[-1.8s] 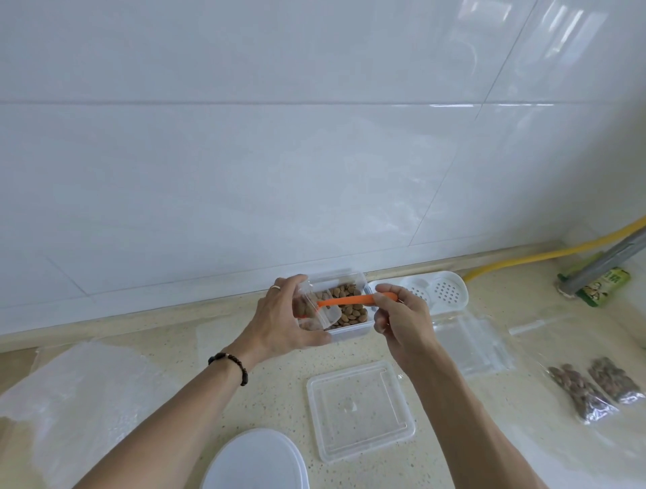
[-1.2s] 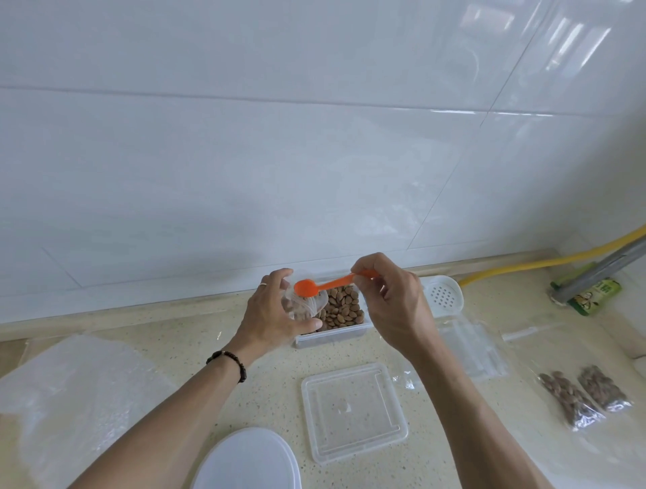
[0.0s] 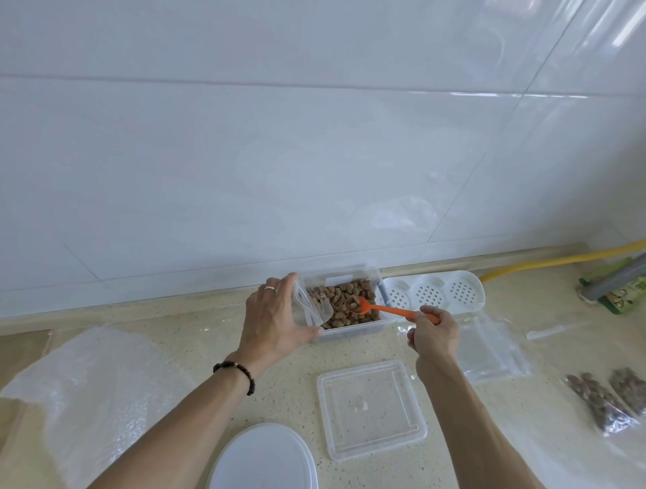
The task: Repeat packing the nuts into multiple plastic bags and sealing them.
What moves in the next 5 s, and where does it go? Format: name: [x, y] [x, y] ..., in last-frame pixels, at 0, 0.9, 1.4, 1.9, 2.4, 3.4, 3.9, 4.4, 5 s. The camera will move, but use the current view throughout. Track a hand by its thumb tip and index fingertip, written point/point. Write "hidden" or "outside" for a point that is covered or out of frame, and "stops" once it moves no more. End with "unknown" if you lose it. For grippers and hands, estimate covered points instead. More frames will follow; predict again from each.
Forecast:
orange plastic spoon: [394, 311] [390, 281] [377, 316] [390, 291] [364, 279] [380, 310] [343, 292] [407, 294] outside
clear zip bag: [307, 307] [309, 304] [301, 309] [312, 302] [311, 301] [304, 304] [308, 304] [325, 306] [400, 434]
left hand: [324, 328]/[296, 272] [332, 326]/[297, 270] [322, 335]/[291, 281] [328, 322]/[297, 270] [329, 320]/[295, 267] [320, 323]/[290, 271] [329, 318]/[298, 265] [359, 333]/[312, 268] outside/[406, 379]
right hand: [420, 314]/[421, 307] [419, 278]/[414, 273] [398, 314]/[395, 308] [420, 295]/[419, 290] [394, 278]/[389, 274] [403, 318]/[402, 311] [369, 290]/[362, 293] [444, 307]/[442, 302] outside

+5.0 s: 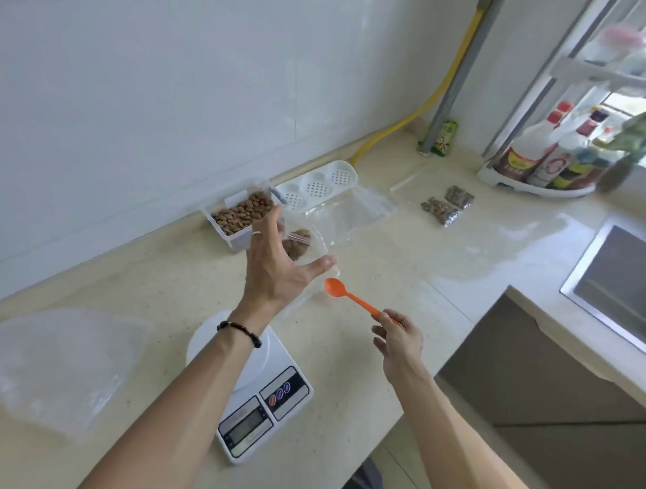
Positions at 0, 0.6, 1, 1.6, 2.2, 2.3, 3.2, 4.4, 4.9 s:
orange plastic spoon: [358, 300] [350, 326] stops
clear zip bag: [297, 245] [295, 281] [276, 269] [225, 342] [235, 343] [230, 345] [230, 345] [251, 322] [215, 274]
left hand: [337, 258]/[286, 207] [338, 305]/[281, 235] [317, 306]/[247, 226] [216, 318]/[217, 328] [208, 334]/[193, 315] [208, 353]/[190, 325] [214, 388]/[187, 353] [268, 272]/[262, 275] [195, 232]/[191, 259]
right hand: [383, 317]/[383, 313] [381, 294]/[377, 319] [292, 252]/[286, 260] [284, 297]/[284, 300] [282, 299]/[290, 282] [268, 306]/[274, 285] [245, 334]/[254, 291] [292, 312]/[293, 311] [252, 253]/[255, 267]

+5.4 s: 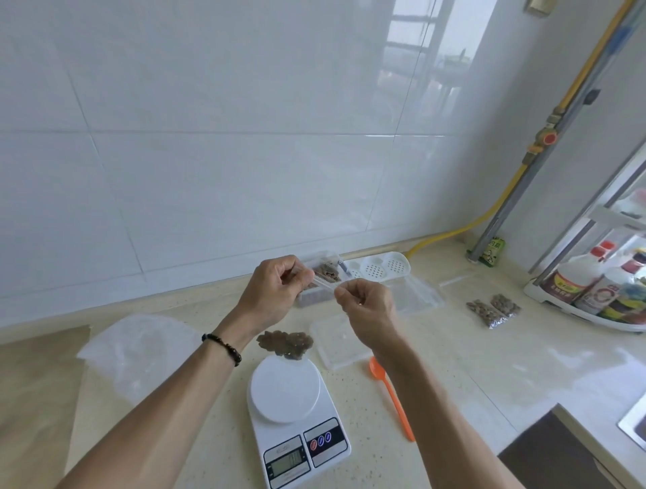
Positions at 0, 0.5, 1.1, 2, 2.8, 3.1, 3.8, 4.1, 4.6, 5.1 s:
clear zip bag: [302, 321] [310, 328] [349, 313] [496, 279] [492, 295] stops
clear zip bag: hidden hidden hidden hidden hidden [418, 293] [411, 295] [413, 285] [320, 349] [283, 387]
left hand: [314, 270]/[309, 286] [325, 281]/[317, 290] [348, 265]/[343, 275] [474, 259]/[473, 264] [468, 258]/[457, 262] [418, 279]/[410, 274] [392, 288]/[398, 279] [405, 273]/[409, 269] [299, 327]/[303, 324] [253, 359]/[252, 354]
right hand: [336, 289]/[335, 301] [329, 291]/[328, 297] [383, 285]/[382, 292] [513, 291]/[523, 292] [501, 284]/[509, 287] [443, 273]/[446, 273] [433, 287]/[431, 280] [426, 266]/[427, 260] [358, 326]/[355, 323] [317, 347]/[324, 341]

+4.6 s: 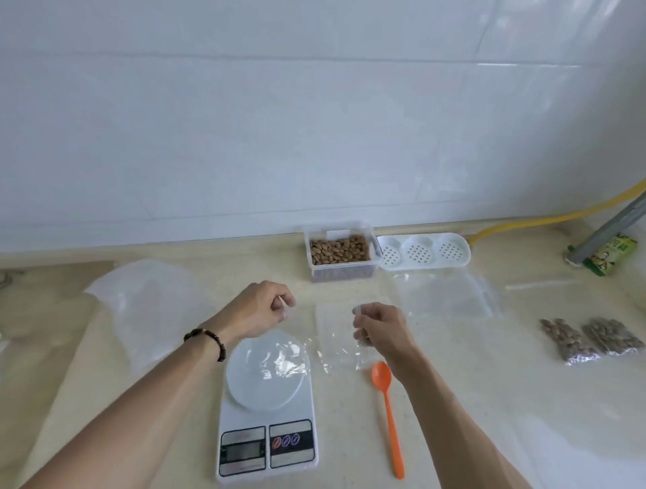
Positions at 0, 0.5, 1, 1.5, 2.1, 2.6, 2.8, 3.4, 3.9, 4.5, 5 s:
orange plastic spoon: [389, 415] [389, 415] [389, 415] [389, 415] [389, 415] [389, 415] [389, 415] [384, 401] [345, 344] [332, 299] [335, 274]
clear zip bag: [308, 341] [265, 368] [255, 368] [255, 368] [255, 368] [255, 368] [255, 368] [255, 368] [255, 368] [279, 334] [258, 303]
left hand: [285, 311]/[291, 308] [236, 332]/[239, 325] [229, 450]/[225, 414] [249, 480]/[222, 415] [249, 480]/[223, 414] [249, 487]/[226, 418] [267, 457]/[257, 403] [335, 375]/[328, 352] [291, 323]/[285, 306] [264, 302]/[276, 311] [253, 280]/[259, 291]
right hand: [359, 325]/[355, 322] [309, 336]/[323, 329] [297, 418]/[310, 402] [286, 474]/[296, 433] [287, 473]/[295, 436] [293, 466]/[310, 424] [337, 435]/[359, 409] [382, 408]/[382, 409] [338, 346]/[339, 347] [313, 309]/[309, 311] [317, 284]/[310, 286]

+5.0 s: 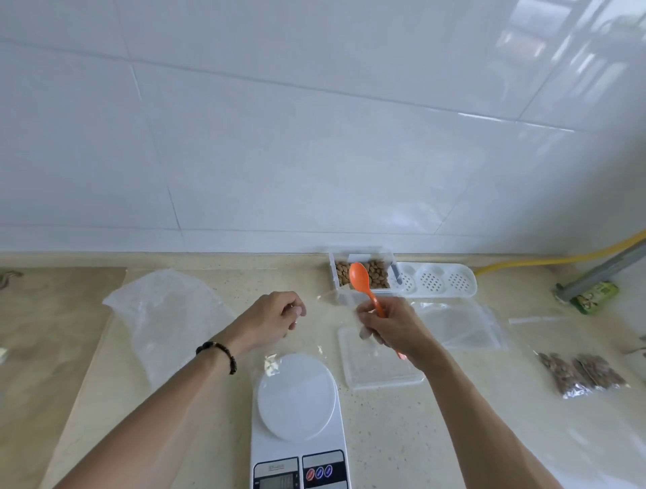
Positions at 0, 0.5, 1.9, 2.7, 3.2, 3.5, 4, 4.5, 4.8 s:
orange plastic spoon: [376, 305] [362, 298] [389, 272] [404, 259] [392, 255] [392, 247] [394, 238] [384, 275] [382, 279]
clear zip bag: [308, 333] [322, 310] [326, 287] [346, 263] [361, 259] [357, 257] [351, 259] [326, 259] [324, 264]
left hand: [297, 306]/[302, 318] [331, 336]/[316, 280] [338, 303]/[321, 262] [348, 280]/[333, 251] [371, 280]/[352, 236] [369, 277]/[352, 236] [361, 275]/[339, 234] [349, 280]/[314, 239] [345, 286]/[315, 244]
right hand: [364, 316]/[358, 317] [350, 312]/[346, 307] [412, 269]/[405, 269] [433, 263]/[426, 264] [418, 254]/[410, 255] [418, 243]/[412, 243] [420, 236]/[415, 231] [404, 274]/[397, 273] [408, 279]/[402, 279]

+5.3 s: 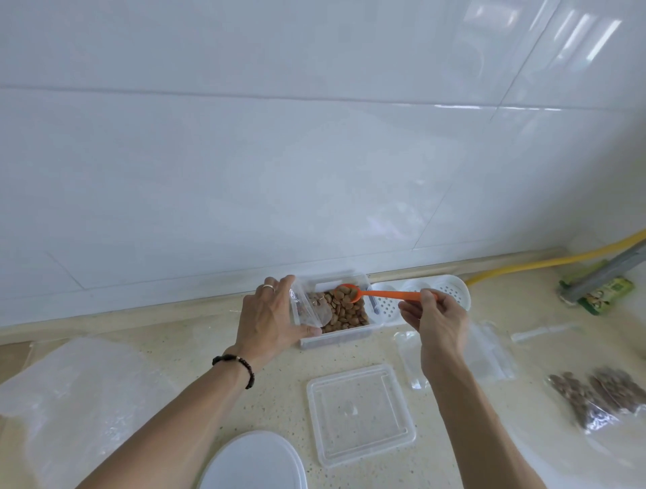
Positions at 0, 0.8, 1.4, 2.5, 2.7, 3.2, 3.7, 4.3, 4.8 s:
orange plastic spoon: [386, 293] [387, 291] [375, 308] [385, 287] [371, 307] [372, 311] [374, 281] [447, 356] outside
clear zip bag: [306, 307] [301, 305] [294, 309] [303, 306] [288, 310] [290, 312] [312, 303] [338, 347] outside
left hand: [324, 331]/[293, 276] [321, 325]/[284, 273] [315, 332]/[282, 280] [324, 325]/[286, 276] [310, 334]/[275, 281] [311, 336]/[282, 283] [332, 320]/[297, 269] [370, 391]/[324, 315] outside/[361, 437]
right hand: [427, 292]/[419, 292] [416, 287]/[408, 283] [408, 307]/[403, 305] [422, 282]/[416, 281] [398, 299]/[389, 299] [409, 312]/[404, 310] [414, 273]/[406, 272] [516, 371]/[507, 364] outside

